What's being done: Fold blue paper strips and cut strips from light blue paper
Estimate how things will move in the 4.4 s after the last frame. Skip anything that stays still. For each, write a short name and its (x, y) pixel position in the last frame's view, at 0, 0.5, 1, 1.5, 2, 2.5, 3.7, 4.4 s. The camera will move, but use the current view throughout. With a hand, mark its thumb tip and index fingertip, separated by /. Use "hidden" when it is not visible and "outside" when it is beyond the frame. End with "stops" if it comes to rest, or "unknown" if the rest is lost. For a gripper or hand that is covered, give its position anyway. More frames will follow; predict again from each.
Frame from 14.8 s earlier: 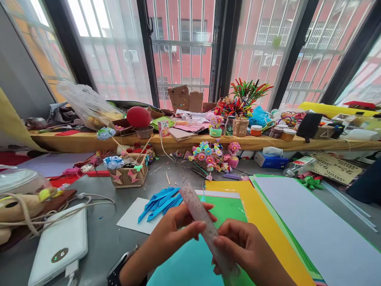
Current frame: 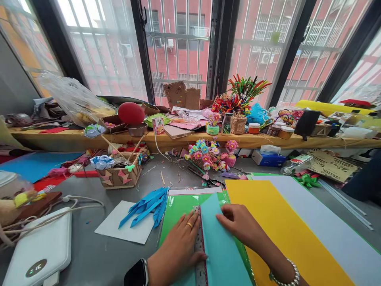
pink patterned ruler: (199, 249) (197, 238) (200, 237) (200, 237) (200, 237) (199, 241) (197, 245) (196, 245)
light blue paper folded into a triangle: (205, 250) (206, 244) (205, 245) (205, 250) (204, 252) (199, 265) outside outside
right hand: (216, 216)/(222, 223) (225, 220)/(235, 228) (225, 219)/(234, 228) (226, 219)/(235, 229) (224, 217)/(233, 227) (218, 209)/(216, 213) (219, 235)/(216, 245) (219, 255)/(212, 274)

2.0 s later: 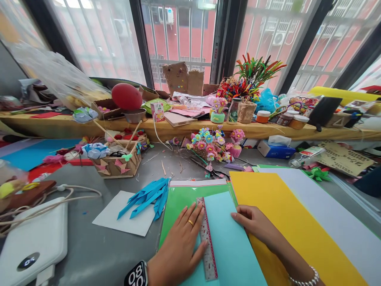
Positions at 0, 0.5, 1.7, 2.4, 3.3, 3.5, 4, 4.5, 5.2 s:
pink patterned ruler: (206, 238) (204, 242) (202, 246) (201, 247) (201, 247) (202, 248) (197, 219) (210, 275) (213, 274)
light blue paper folded into a triangle: (208, 248) (203, 261) outside outside outside outside (187, 260) (169, 258) (169, 259)
left hand: (207, 243)/(208, 211) (207, 243)/(208, 211) (207, 246)/(207, 213) (205, 246)/(210, 216) (205, 246)/(207, 215) (207, 246)/(207, 226) (202, 219)/(200, 195) (214, 269)/(213, 229) (216, 271)/(214, 229)
right hand: (231, 212)/(239, 223) (224, 204)/(221, 208) (226, 232)/(222, 243) (227, 257)/(219, 278) (225, 280)/(228, 283) (239, 271)/(247, 282) (234, 225)/(241, 236) (235, 227)/(234, 233) (234, 227)/(235, 234)

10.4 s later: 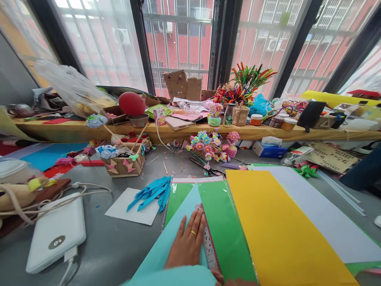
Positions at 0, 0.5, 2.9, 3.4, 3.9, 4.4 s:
pink patterned ruler: (208, 241) (211, 244) (236, 228) (236, 218) stops
light blue paper folded into a triangle: (170, 238) (176, 229) (185, 239) (192, 241) (197, 190) (221, 154)
left hand: (197, 232)/(206, 216) (217, 260)/(211, 211) unknown

